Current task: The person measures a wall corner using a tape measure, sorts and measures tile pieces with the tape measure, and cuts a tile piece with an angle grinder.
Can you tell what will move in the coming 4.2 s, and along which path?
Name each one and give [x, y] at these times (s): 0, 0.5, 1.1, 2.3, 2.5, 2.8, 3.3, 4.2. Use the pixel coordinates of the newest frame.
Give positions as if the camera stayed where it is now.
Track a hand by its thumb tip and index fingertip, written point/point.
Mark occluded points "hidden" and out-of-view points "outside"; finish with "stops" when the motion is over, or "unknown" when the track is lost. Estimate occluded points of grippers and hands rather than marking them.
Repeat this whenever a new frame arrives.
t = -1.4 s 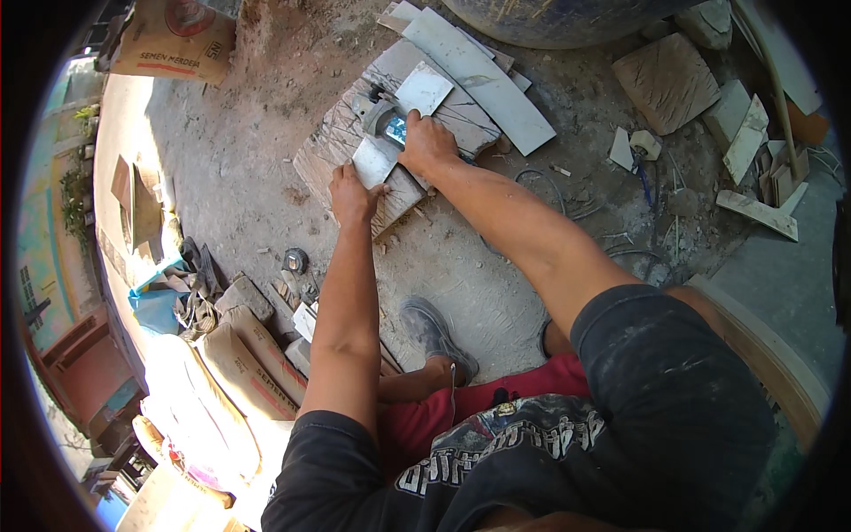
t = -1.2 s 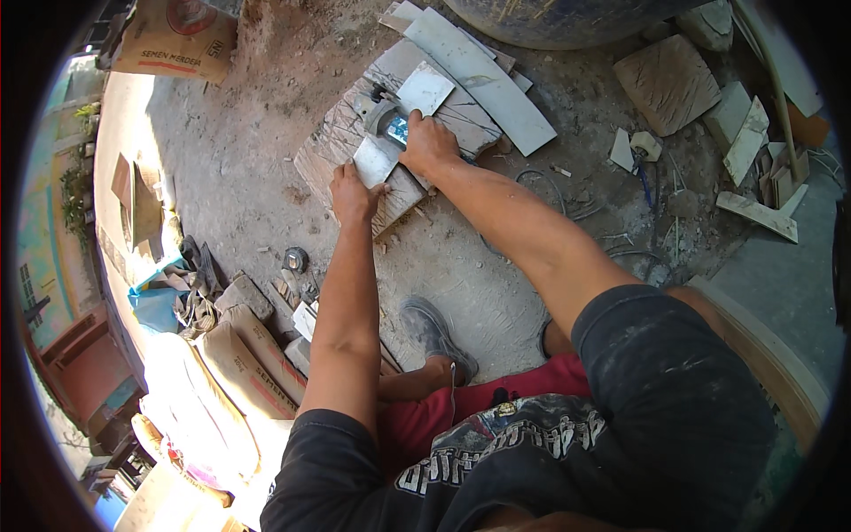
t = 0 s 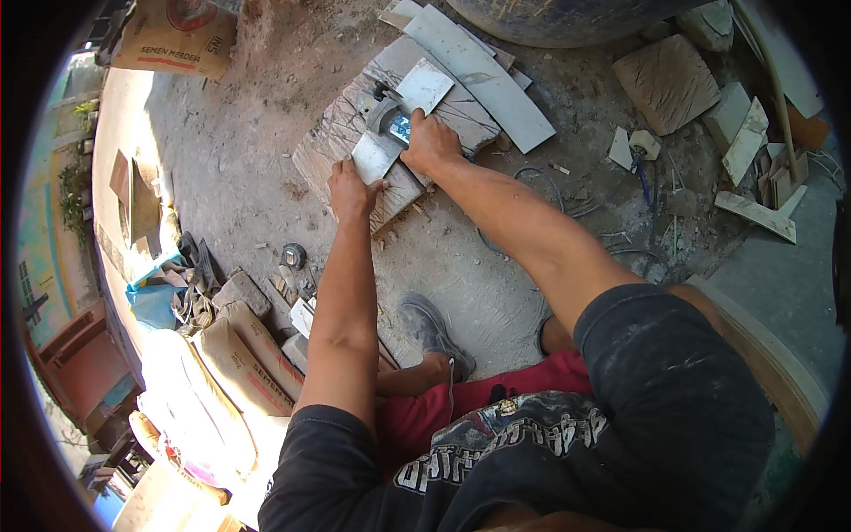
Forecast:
blue and grey angle grinder: [395, 125] [397, 127] [400, 128] [411, 134] [412, 136] [415, 138] [418, 141] [427, 146]
right hand: [409, 150]/[421, 121] [412, 152]/[425, 122] [413, 155]/[428, 125] [422, 164]/[438, 131] [423, 165]/[439, 131] [424, 167]/[442, 133] [427, 170]/[444, 136] [437, 176]/[453, 143]

